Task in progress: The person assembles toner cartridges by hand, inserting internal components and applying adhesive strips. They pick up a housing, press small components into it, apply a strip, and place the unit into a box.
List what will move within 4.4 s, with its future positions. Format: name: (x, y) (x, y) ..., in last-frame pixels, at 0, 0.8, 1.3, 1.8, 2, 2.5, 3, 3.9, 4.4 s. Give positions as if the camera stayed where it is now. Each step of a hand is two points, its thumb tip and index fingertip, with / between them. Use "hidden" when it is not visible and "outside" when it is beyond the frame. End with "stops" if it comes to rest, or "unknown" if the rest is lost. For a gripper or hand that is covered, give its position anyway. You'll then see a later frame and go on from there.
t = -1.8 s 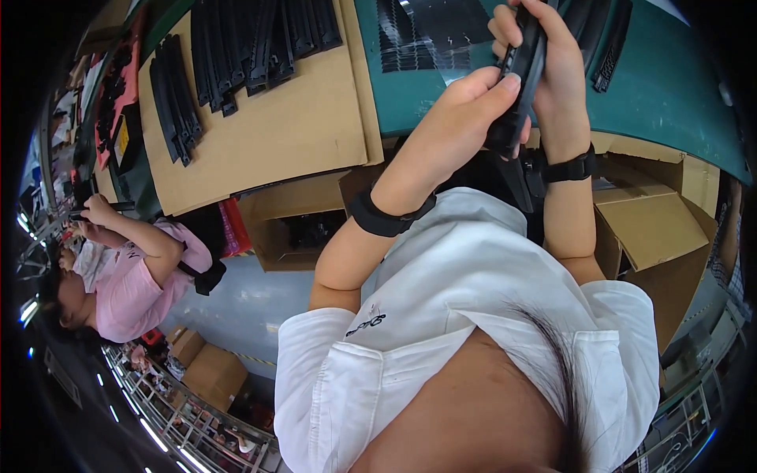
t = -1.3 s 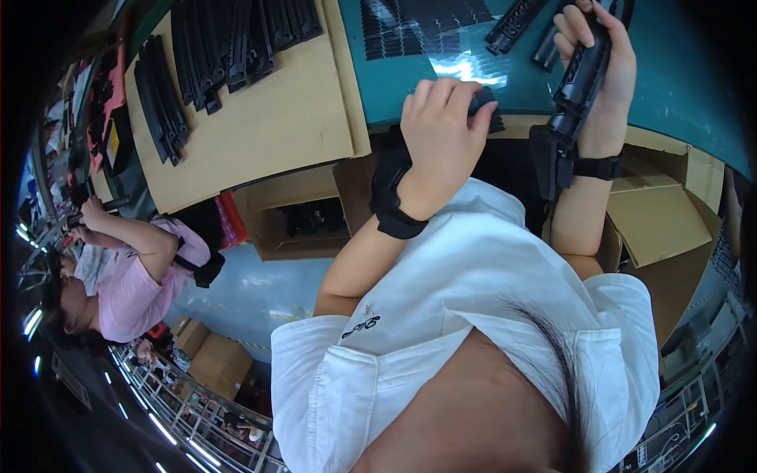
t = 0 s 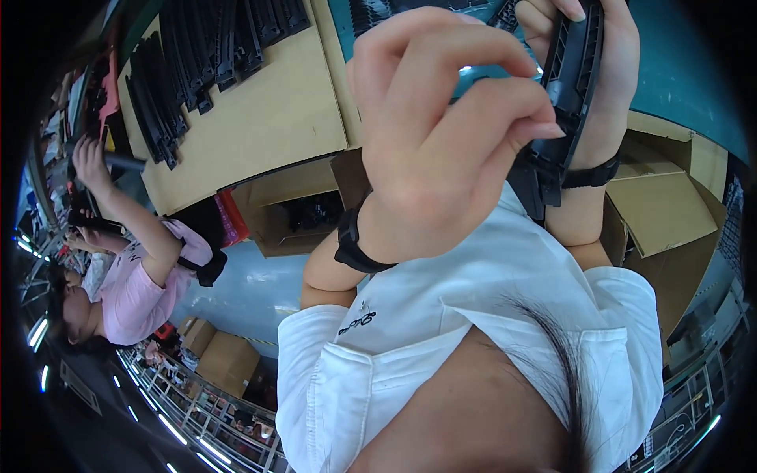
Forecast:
long black plastic housing: (570, 80) (572, 90) (566, 89) (563, 90) (558, 90) (563, 77) (591, 70) (589, 80) (593, 83)
left hand: (510, 107)/(518, 100) (520, 123)/(543, 111) (516, 138)/(545, 120) (563, 112)/(532, 148) (565, 108)/(526, 152) (529, 100)/(509, 116) (484, 88)/(479, 80) (530, 141)/(542, 134) (548, 163)/(555, 151)

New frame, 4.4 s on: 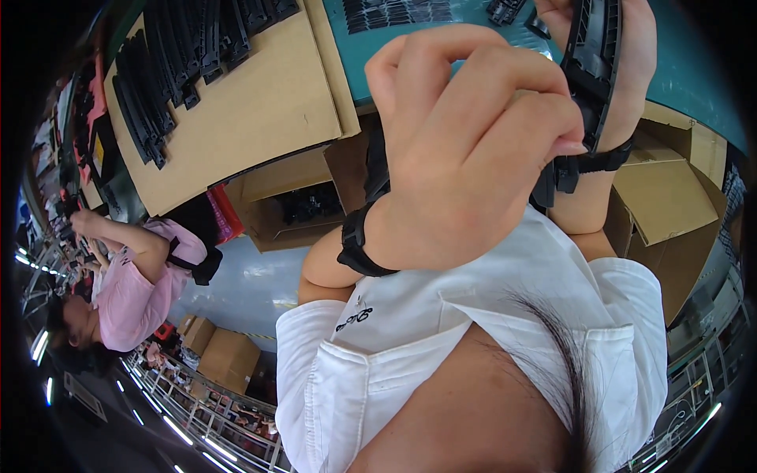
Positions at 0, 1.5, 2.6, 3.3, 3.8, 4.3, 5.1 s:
long black plastic housing: (591, 59) (594, 62) (595, 54) (575, 30) (577, 45) (583, 66) (589, 50)
left hand: (548, 141)/(556, 126) (539, 150)/(555, 132) (540, 125)/(564, 128) (512, 63)/(533, 72) (527, 83)/(542, 97) (524, 113)/(549, 143) (490, 141)/(520, 155)

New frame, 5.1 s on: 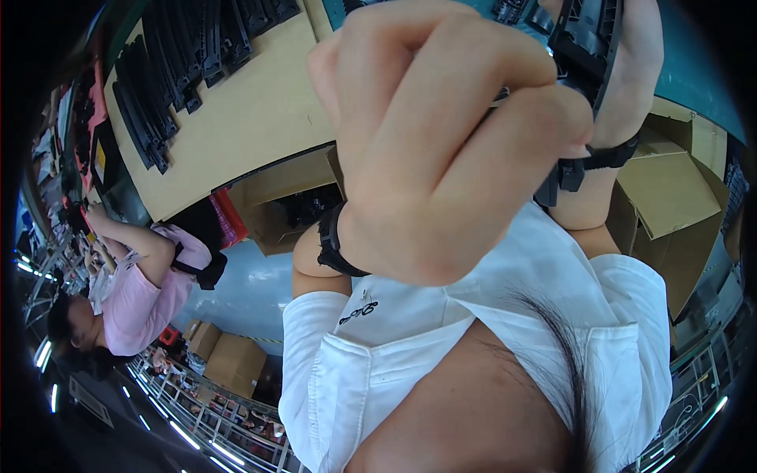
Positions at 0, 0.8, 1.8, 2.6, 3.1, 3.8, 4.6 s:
long black plastic housing: (588, 41) (590, 55) (601, 67) (561, 56) (568, 24) outside hidden
left hand: (494, 132)/(524, 143) (514, 115)/(537, 108) (554, 144)/(527, 90) (553, 118)/(543, 128) (573, 115)/(520, 134) (340, 56)/(391, 56) (214, 31)/(196, 20)

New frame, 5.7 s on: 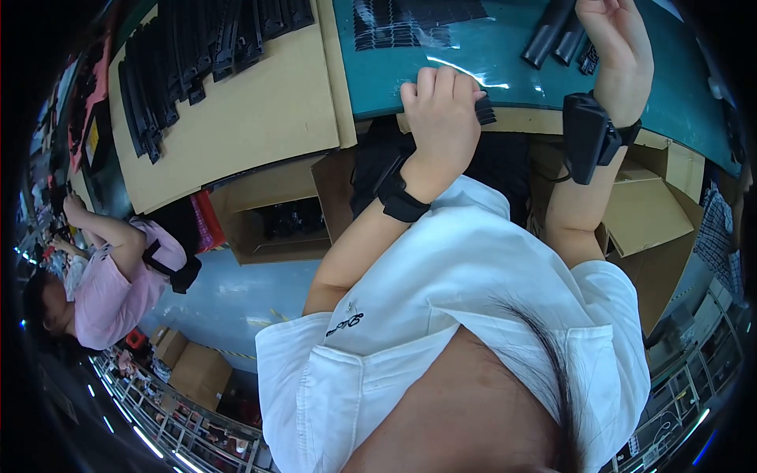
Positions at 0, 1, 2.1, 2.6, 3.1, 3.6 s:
long black plastic housing: hidden (547, 84) (541, 85) (543, 85) (568, 94) hidden
left hand: (475, 91)/(469, 89) (504, 124)/(506, 117) (505, 146)/(519, 135) (505, 144)/(511, 127) (510, 160)/(505, 143) (520, 157)/(508, 139)
right hand: outside outside outside outside outside/(579, 26) unknown

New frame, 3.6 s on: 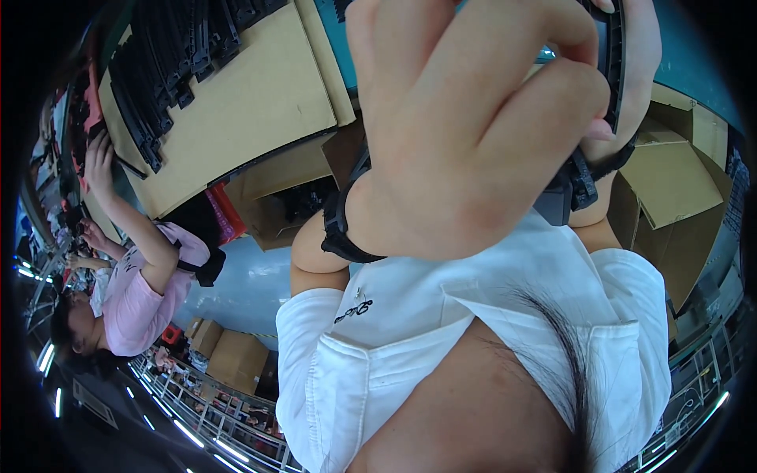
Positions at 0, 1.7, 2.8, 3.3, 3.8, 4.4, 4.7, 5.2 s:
long black plastic housing: outside outside outside outside outside outside outside (547, 38)
left hand: (545, 129)/(530, 109) (581, 92)/(563, 130) (162, 83)/(174, 98) (176, 80)/(190, 93) (216, 78)/(228, 83) (315, 60)/(313, 71) (463, 38)/(448, 40) (541, 45)/(554, 85)

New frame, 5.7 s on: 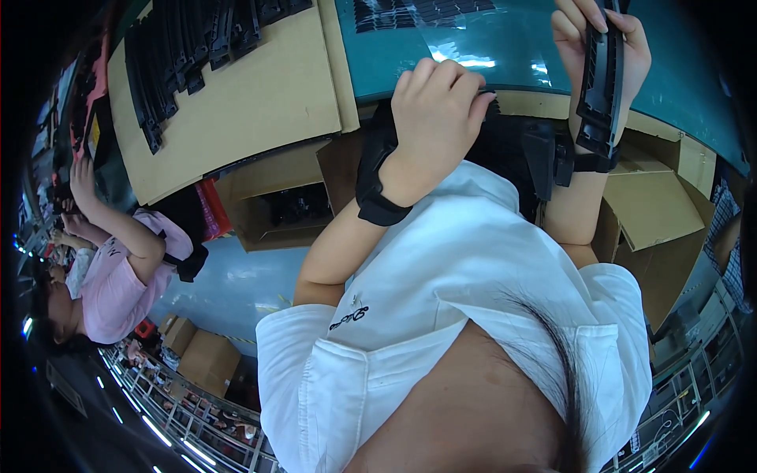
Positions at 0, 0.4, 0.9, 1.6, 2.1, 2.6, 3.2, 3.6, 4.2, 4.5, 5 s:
long black plastic housing: (601, 77) (599, 74) (583, 64) (574, 81) (583, 91) (587, 92) (592, 96) (606, 104) (577, 99) (573, 96) (589, 78)
strip of black adhesive pads: (491, 103) (457, 76) (446, 69) hidden hidden hidden hidden hidden (445, 74) stops
left hand: (483, 100)/(477, 89) (451, 64)/(451, 57) (442, 59)/(440, 55) (453, 69)/(452, 64) (538, 120)/(528, 117) (544, 125)/(533, 118) (554, 131)/(541, 119) (544, 98)/(541, 114) (567, 134)/(521, 156) (557, 153)/(542, 166) (457, 65)/(448, 58)
right hand: (612, 13)/outside (614, 16)/outside (592, 1)/outside outside outside outside outside outside outside (600, 7)/outside (622, 14)/outside

